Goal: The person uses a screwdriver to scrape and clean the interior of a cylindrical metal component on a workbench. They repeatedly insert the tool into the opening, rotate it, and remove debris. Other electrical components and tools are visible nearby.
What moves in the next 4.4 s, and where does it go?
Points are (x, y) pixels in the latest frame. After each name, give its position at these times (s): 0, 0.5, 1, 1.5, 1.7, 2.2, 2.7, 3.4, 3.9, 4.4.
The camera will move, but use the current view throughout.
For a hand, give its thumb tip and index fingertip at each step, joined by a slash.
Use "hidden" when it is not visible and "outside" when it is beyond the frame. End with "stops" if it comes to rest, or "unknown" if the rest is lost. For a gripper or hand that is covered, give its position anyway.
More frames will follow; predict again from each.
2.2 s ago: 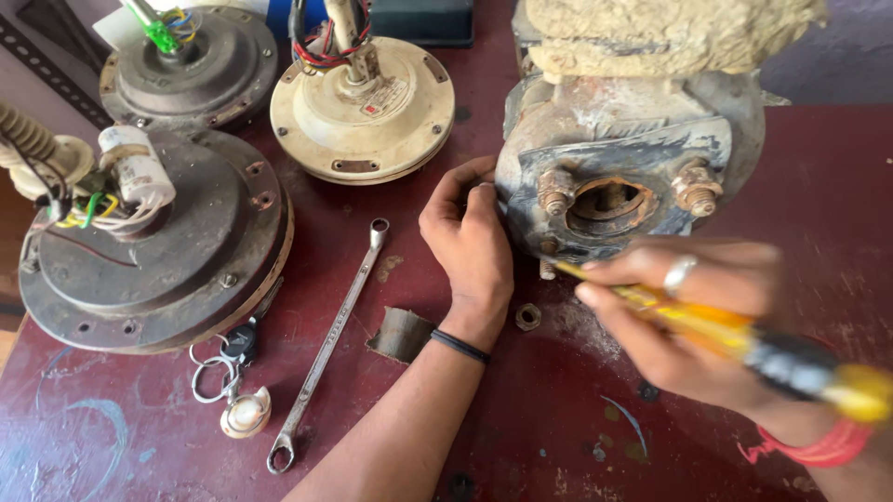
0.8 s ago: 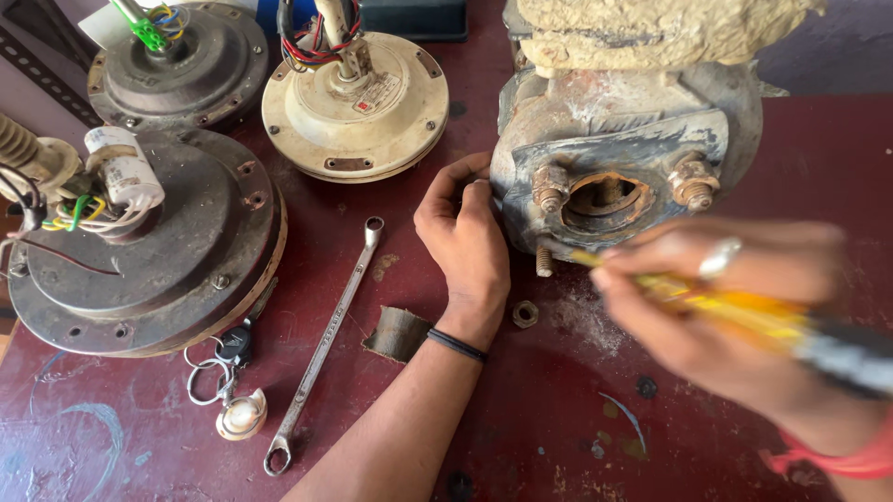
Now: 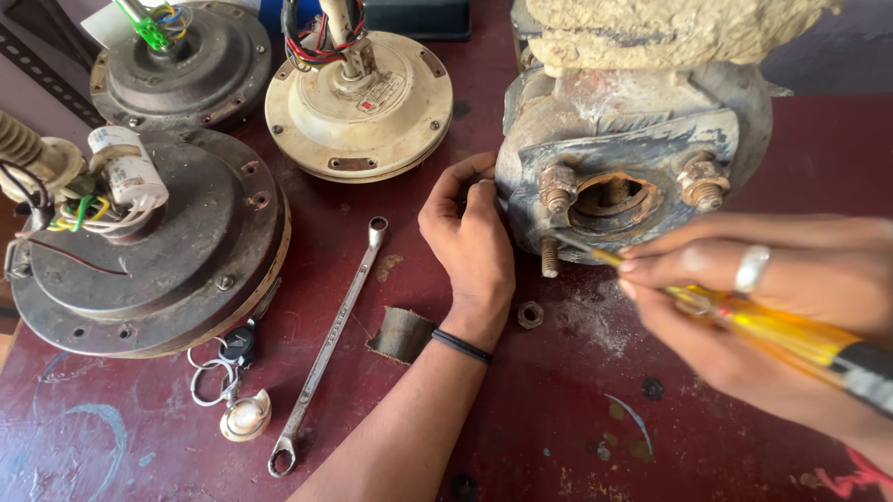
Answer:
yellow-handled screwdriver: (719, 310) (689, 319) (693, 306) (718, 310) (733, 331) (676, 344) (667, 359) (683, 361) (687, 351) (681, 366)
left hand: (482, 185)/(494, 162) (486, 182)/(499, 160) (484, 186)/(496, 161) (483, 184)/(496, 163) (482, 185)/(490, 165) (502, 192)/(510, 197) (506, 189)/(514, 200) (509, 179)/(514, 204) stops
right hand: (638, 295)/(634, 277) (610, 295)/(609, 279) (598, 266)/(615, 259) (626, 272)/(646, 268) (627, 277)/(651, 271) (596, 258)/(600, 240) (566, 238)/(575, 229) (572, 234)/(590, 234) (576, 232)/(597, 235) (572, 242)/(591, 253)

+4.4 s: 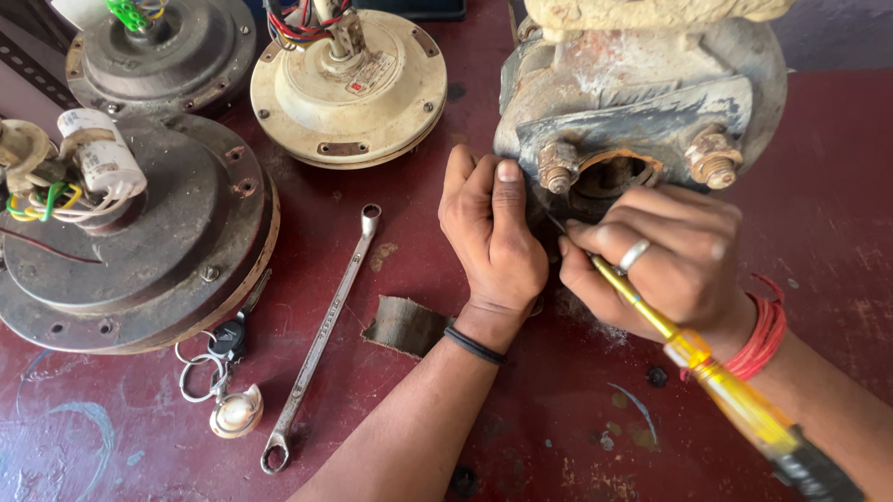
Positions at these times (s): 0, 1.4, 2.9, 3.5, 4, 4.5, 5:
yellow-handled screwdriver: (688, 351) (677, 354) (702, 337) (695, 332) (698, 329) (706, 328) (691, 334)
left hand: (508, 157)/(510, 191) (501, 158)/(515, 166) (504, 158)/(521, 169) stops
right hand: (572, 225)/(592, 236) (559, 217)/(573, 220) (567, 215)/(584, 216) (556, 223)/(576, 221) (555, 219)/(572, 216) stops

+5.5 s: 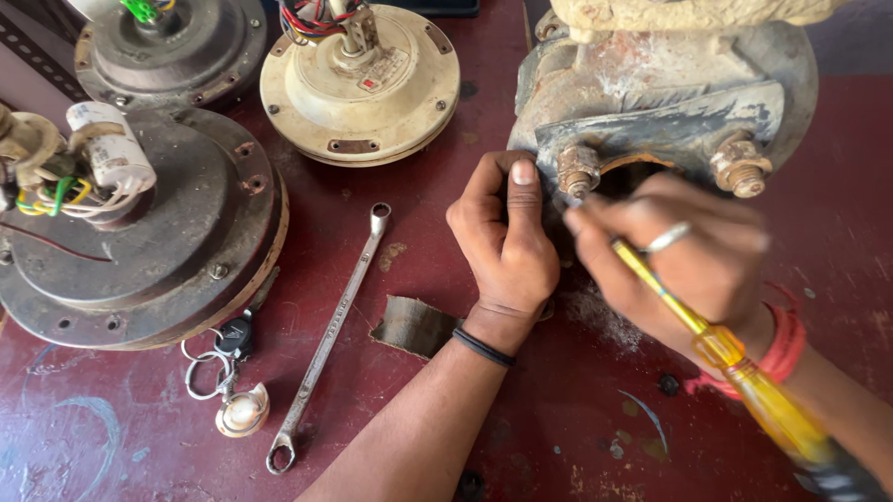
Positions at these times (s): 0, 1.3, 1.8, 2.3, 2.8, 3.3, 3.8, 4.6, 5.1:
yellow-handled screwdriver: (719, 347) (727, 358) (724, 363) (725, 362) (740, 359) (722, 375) (677, 401) (708, 372) (729, 361)
right hand: (574, 218)/(592, 224) (586, 222)/(611, 229) (584, 225)/(612, 234) (588, 236)/(614, 241) (589, 245)/(619, 262) (582, 235)/(617, 248) (584, 242)/(608, 241) (581, 226)/(607, 241) (584, 221)/(611, 231)

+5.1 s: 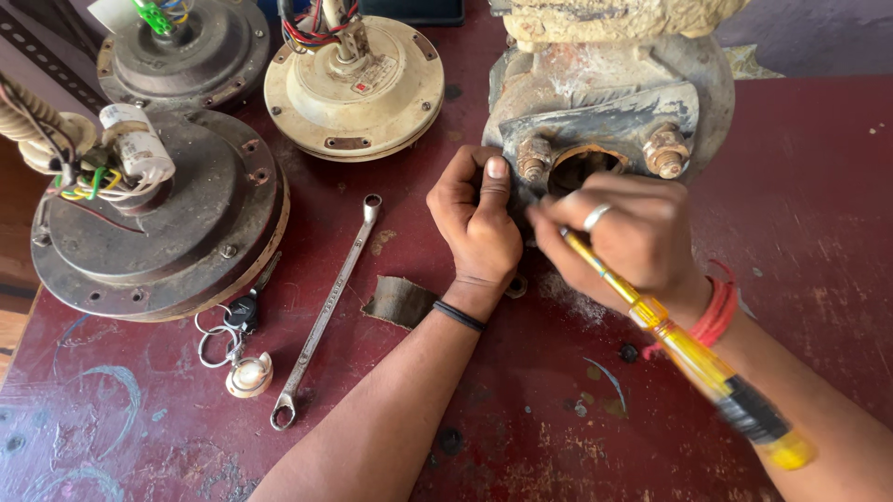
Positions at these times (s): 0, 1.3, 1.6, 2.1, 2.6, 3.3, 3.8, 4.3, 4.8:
right hand: (535, 204)/(557, 212) (541, 199)/(562, 210) (538, 199)/(564, 210) (532, 205)/(559, 215) (531, 222)/(553, 230) (534, 209)/(558, 216) (534, 203)/(558, 212) (538, 199)/(561, 210) (536, 214)/(558, 223)

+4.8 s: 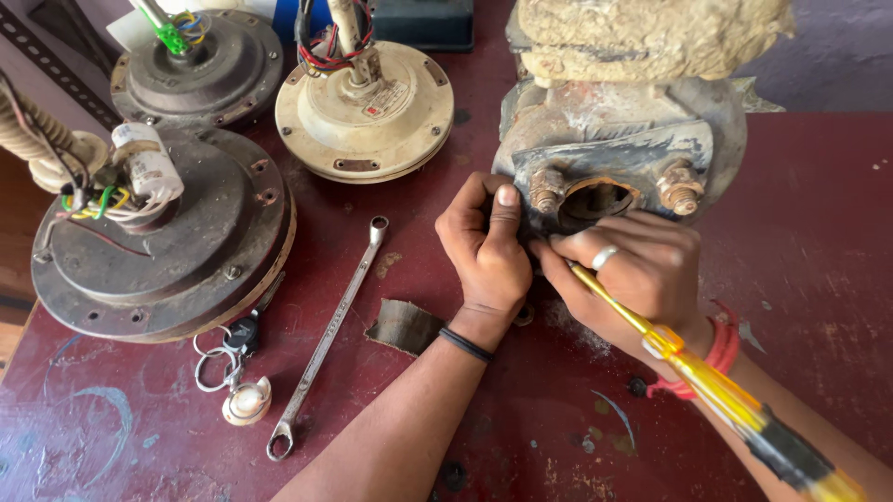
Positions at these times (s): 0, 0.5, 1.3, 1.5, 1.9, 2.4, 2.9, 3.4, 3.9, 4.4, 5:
yellow-handled screwdriver: (663, 343) (661, 344) (672, 346) (669, 352) (659, 353) (661, 354) (659, 353) (673, 344) (691, 369) (657, 363) (653, 356)
right hand: (545, 240)/(568, 250) (542, 246)/(567, 254) (550, 227)/(576, 235) (550, 229)/(577, 238) (541, 230)/(567, 242) (550, 239)/(576, 254) (542, 243)/(562, 253) (551, 232)/(573, 237) (605, 259)/(572, 228) (581, 256)/(597, 256) (581, 264)/(595, 256)

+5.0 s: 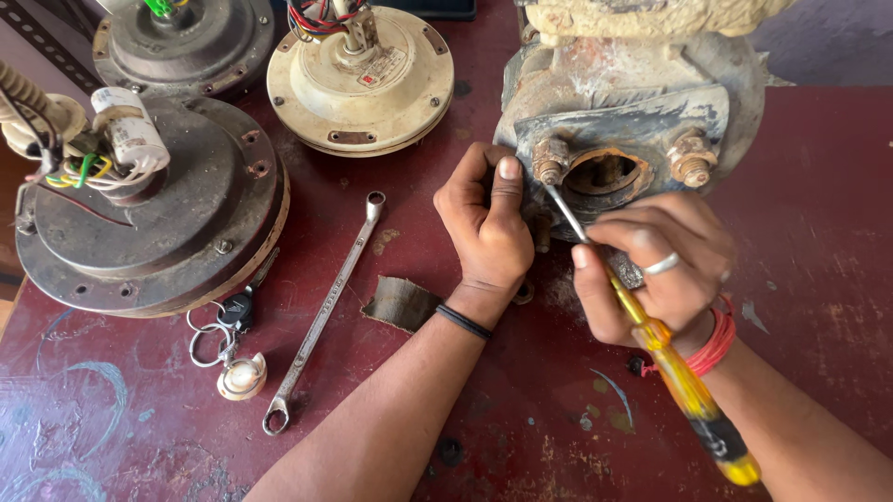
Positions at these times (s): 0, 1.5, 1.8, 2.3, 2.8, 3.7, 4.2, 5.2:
yellow-handled screwdriver: (652, 336) (656, 354) (666, 342) (667, 348) (657, 351) (647, 351) (648, 350) (669, 347)
right hand: (581, 243)/(596, 235) (567, 246)/(581, 239) (566, 236)/(580, 236) (568, 241)/(582, 242) (565, 242)/(581, 246) (567, 244)/(585, 257) stops

